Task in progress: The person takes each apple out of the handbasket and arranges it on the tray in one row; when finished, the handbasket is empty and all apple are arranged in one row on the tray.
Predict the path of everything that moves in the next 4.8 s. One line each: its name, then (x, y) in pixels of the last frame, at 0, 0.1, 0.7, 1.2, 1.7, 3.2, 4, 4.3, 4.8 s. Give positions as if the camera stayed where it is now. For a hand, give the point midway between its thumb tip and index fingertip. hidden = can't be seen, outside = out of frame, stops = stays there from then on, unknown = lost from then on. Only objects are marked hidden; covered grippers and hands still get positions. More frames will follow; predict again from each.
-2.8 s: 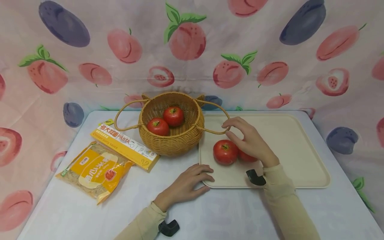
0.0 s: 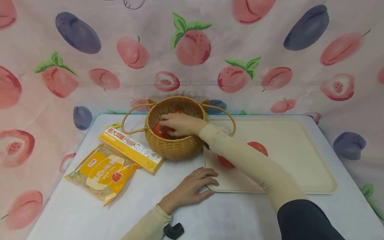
red apple: (161, 131) (161, 131) (161, 131) (164, 133) (168, 136) (170, 130) (174, 125) (176, 123) (180, 120)
right hand: (165, 133) (164, 133) (162, 134) (164, 136) (166, 140) (166, 132) (169, 126) (171, 122) (177, 119)

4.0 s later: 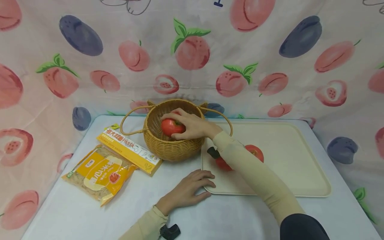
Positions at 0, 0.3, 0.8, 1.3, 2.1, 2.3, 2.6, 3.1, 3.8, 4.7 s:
red apple: (173, 127) (175, 124) (179, 122) (184, 121) (197, 121) (202, 123) (210, 128) (219, 135) (232, 140) (239, 144)
right hand: (168, 127) (170, 124) (176, 121) (183, 119) (198, 118) (203, 120) (211, 124) (220, 131) (231, 136) (239, 139)

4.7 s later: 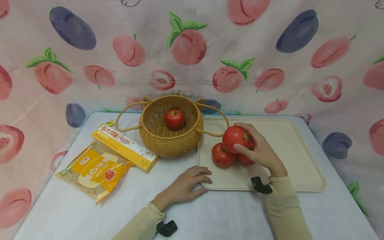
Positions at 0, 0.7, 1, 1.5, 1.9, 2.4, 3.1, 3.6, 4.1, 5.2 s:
red apple: (236, 140) (242, 140) (246, 140) (254, 141) (259, 140) (265, 140) (271, 141) (273, 145) (272, 149) (267, 150)
right hand: (235, 135) (240, 137) (243, 137) (251, 137) (256, 136) (261, 135) (268, 136) (269, 140) (266, 144) (261, 146)

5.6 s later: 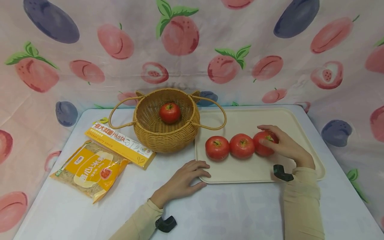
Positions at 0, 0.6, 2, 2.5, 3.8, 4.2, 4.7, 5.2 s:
right hand: (260, 134) (251, 126) (211, 124) (200, 119) (185, 113) (180, 113) (177, 114) (175, 114)

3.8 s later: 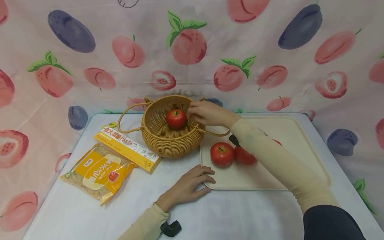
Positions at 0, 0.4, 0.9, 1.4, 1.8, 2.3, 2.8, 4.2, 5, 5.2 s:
red apple: (176, 119) (176, 119) (176, 119) (176, 119) (176, 120) (175, 120) (175, 121) (176, 125) stops
right hand: (192, 118) (187, 119) (183, 119) (181, 119) (178, 118) (176, 118) (174, 119) (174, 127) (173, 130) (171, 128)

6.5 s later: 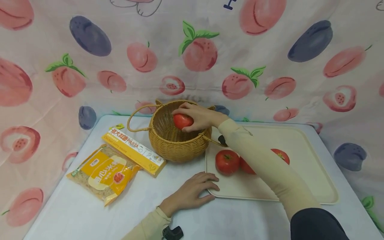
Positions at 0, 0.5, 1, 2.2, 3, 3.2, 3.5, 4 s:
red apple: (184, 121) (186, 123) (188, 126) (194, 122) (209, 128) (213, 130) (220, 134) (225, 139)
right hand: (178, 122) (180, 125) (182, 127) (190, 122) (208, 128) (213, 130) (219, 134) (224, 138)

